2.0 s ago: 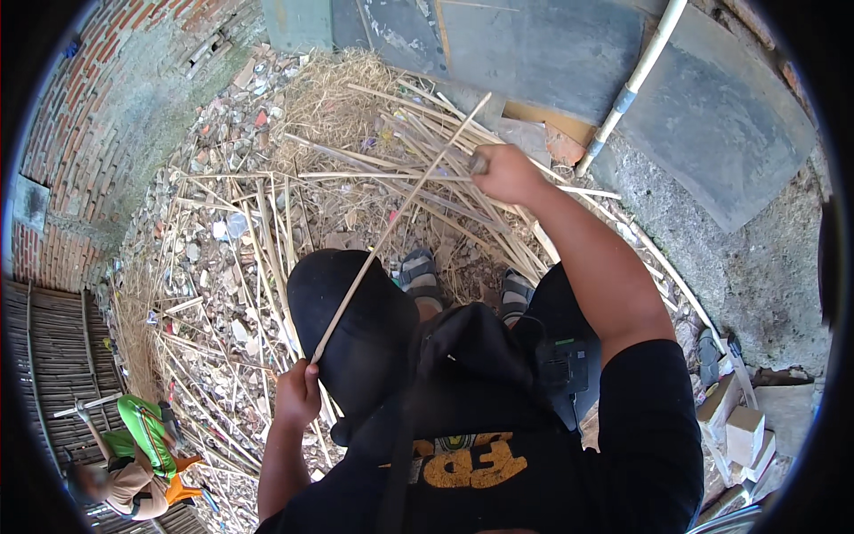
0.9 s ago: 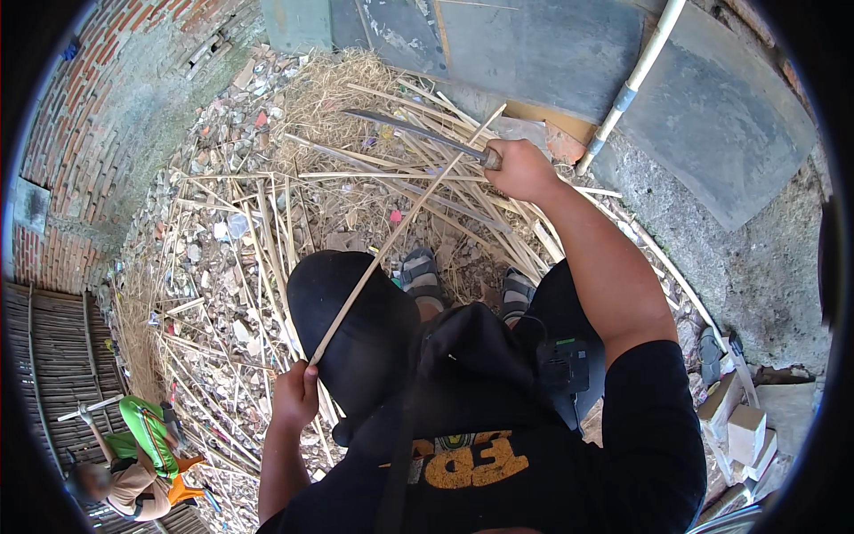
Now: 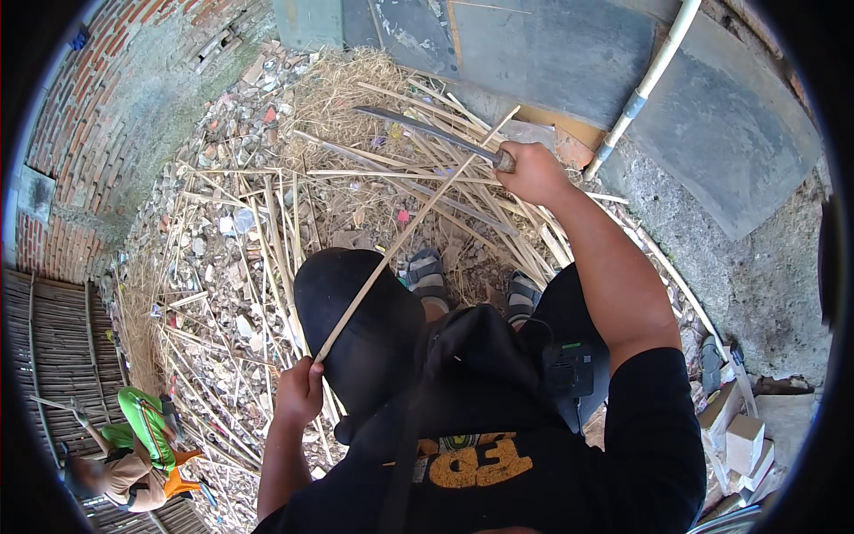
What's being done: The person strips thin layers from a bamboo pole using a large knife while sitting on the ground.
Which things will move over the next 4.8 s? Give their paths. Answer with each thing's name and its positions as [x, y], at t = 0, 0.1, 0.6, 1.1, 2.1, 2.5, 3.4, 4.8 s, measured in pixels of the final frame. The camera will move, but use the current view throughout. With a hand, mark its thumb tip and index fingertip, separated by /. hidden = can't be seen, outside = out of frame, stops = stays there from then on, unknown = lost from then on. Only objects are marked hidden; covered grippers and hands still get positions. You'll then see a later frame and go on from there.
large knife: [434, 132] [434, 132] [434, 130] [435, 130] [440, 130] [439, 127] [455, 123] [476, 95]
right hand: [501, 174]/[503, 157] [500, 173]/[503, 158] [498, 172]/[503, 159] [498, 173]/[503, 159] [500, 172]/[504, 158] [499, 172]/[503, 156] [525, 165]/[523, 153] [528, 148]/[529, 134]

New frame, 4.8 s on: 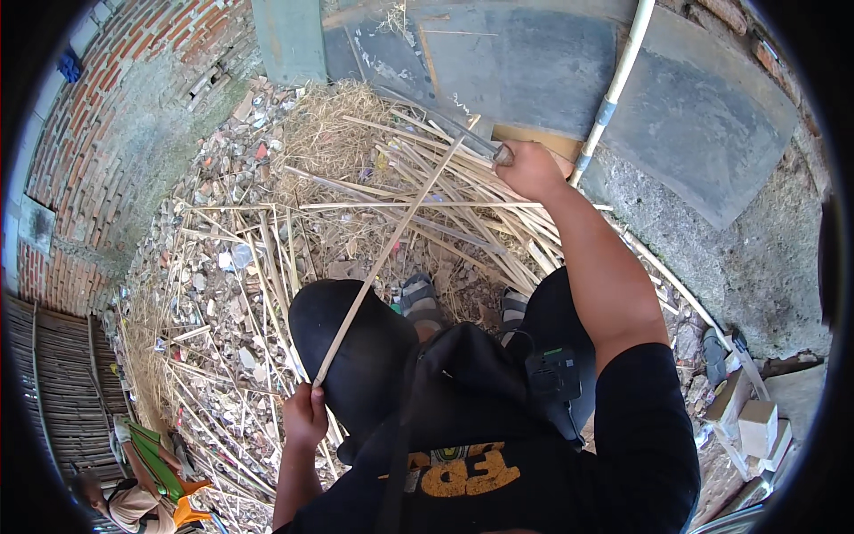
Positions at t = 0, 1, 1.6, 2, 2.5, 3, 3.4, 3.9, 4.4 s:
long thin bamboo strip: [394, 240] [388, 232] [384, 236] [386, 238] [392, 243] [384, 247] [394, 259] [395, 246] [394, 246]
large knife: [447, 123] [396, 174] [399, 175] [411, 163] [375, 244] [366, 255] [367, 249] [374, 215] [363, 233]
right hand: [500, 168]/[501, 154] [481, 192]/[475, 174] [463, 203]/[462, 190] [473, 196]/[468, 191] [458, 246]/[454, 230] [444, 250]/[444, 237] [447, 244]/[444, 234] [450, 232]/[448, 218] [445, 237]/[446, 226]

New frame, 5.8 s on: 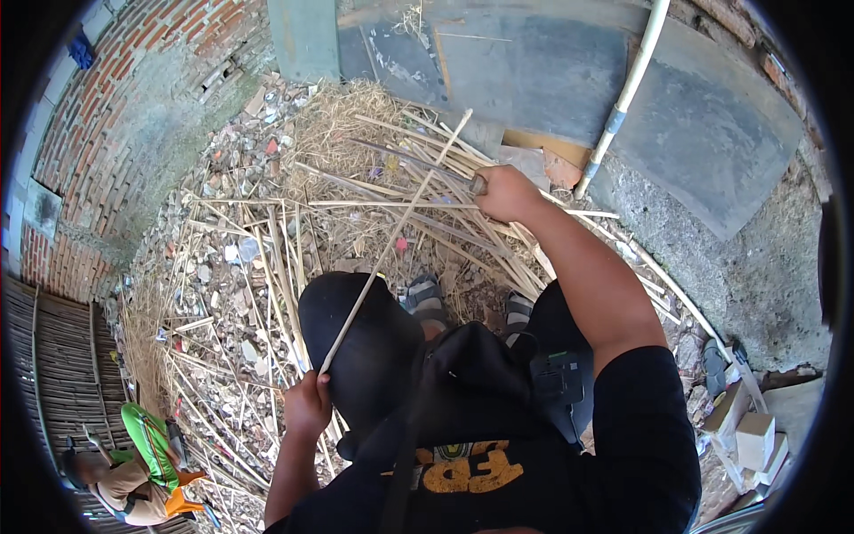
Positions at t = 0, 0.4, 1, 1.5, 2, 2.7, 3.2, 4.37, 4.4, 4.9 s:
large knife: [418, 162] [404, 176] [395, 199] [386, 225] [386, 219] [392, 209] [416, 167] [390, 209] [385, 222] [373, 227]
left hand: [323, 375]/[318, 388] [322, 374]/[318, 391] [318, 376]/[317, 383] [327, 382]/[327, 398] [323, 384]/[331, 399] [327, 375]/[320, 394] stops
right hand: [482, 201]/[476, 192] [476, 210]/[474, 197] [472, 217]/[468, 199] [464, 234]/[459, 216] [463, 229]/[462, 214] [468, 225]/[461, 212] [482, 200]/[479, 188] [462, 233]/[460, 223] stops

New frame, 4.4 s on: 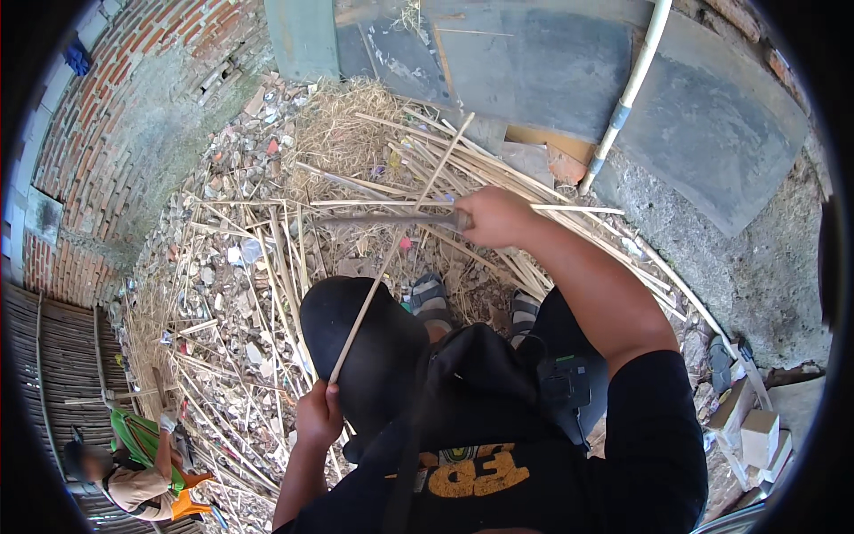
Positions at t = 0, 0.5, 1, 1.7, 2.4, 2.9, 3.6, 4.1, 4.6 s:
large knife: [391, 220] [379, 225] [398, 190] [432, 162] [388, 232] [379, 259] [400, 196] [392, 243] [387, 235]
right hand: [468, 233]/[466, 223] [464, 235]/[461, 220] [472, 216]/[469, 205] [491, 197]/[486, 189] [467, 235]/[463, 224] [464, 246]/[461, 233] [475, 223]/[471, 213] [478, 237]/[473, 223] [474, 234]/[468, 220]

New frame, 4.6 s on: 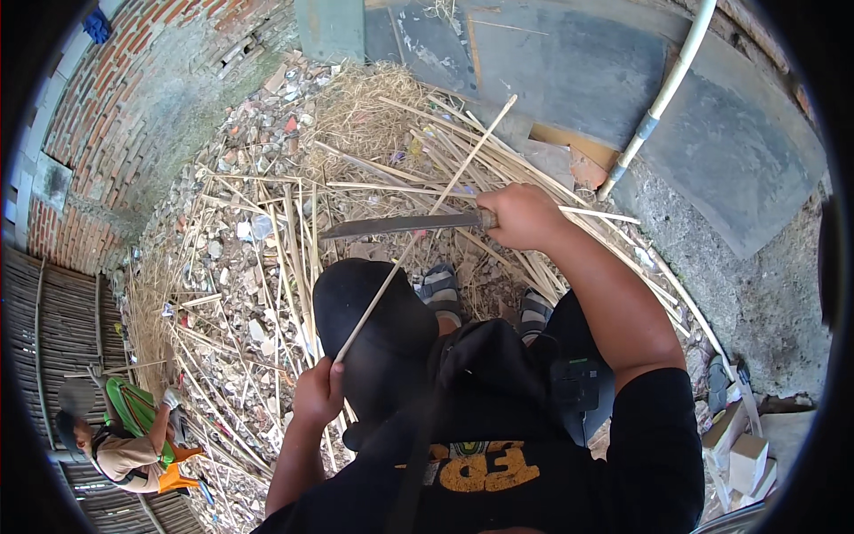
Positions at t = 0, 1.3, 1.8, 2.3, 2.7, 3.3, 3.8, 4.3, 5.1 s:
long thin bamboo strip: [423, 227] [418, 233] [411, 234] [406, 225] [418, 230] [418, 237] [421, 233] [431, 239] [436, 246]
large knife: [408, 223] [419, 212] [450, 147] [411, 216] [406, 232] [415, 196] [435, 200] [429, 208] [449, 183]
left hand: [340, 365]/[332, 379] [331, 371]/[325, 382] [325, 373]/[321, 389] [324, 369]/[330, 378] [338, 365]/[335, 376] stops
right hand: [497, 230]/[492, 215] [502, 225]/[497, 208] [505, 189]/[519, 181] [489, 231]/[492, 215] [484, 239]/[486, 222] [493, 226]/[493, 213] [504, 223]/[494, 214] [509, 228]/[506, 218] [511, 219]/[510, 207]

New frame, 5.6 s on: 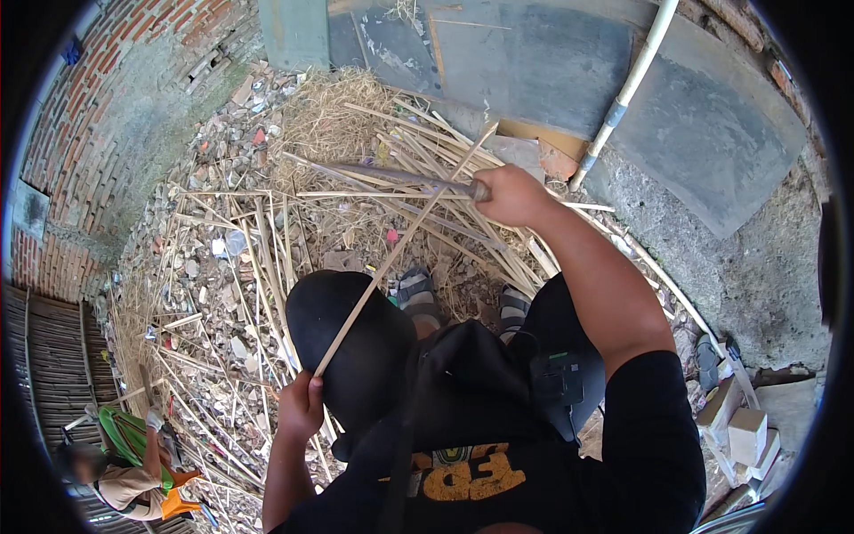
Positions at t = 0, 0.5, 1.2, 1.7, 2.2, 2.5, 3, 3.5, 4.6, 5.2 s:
long thin bamboo strip: [402, 242] [399, 244] [394, 241] [388, 230] [390, 234] [387, 234] [389, 235] [393, 239] [378, 234] [401, 235]
large knife: [404, 178] [378, 236] [377, 207] [387, 210] [426, 164] [383, 222] [391, 201] [410, 180] [379, 200] [373, 208]
right hand: [479, 206]/[480, 195] [468, 226]/[460, 213] [464, 224]/[456, 215] [464, 223]/[464, 211] [485, 197]/[485, 190] [469, 231]/[463, 221] [472, 220]/[468, 211] [466, 213]/[468, 201] [458, 223]/[456, 210] [458, 230]/[455, 213]

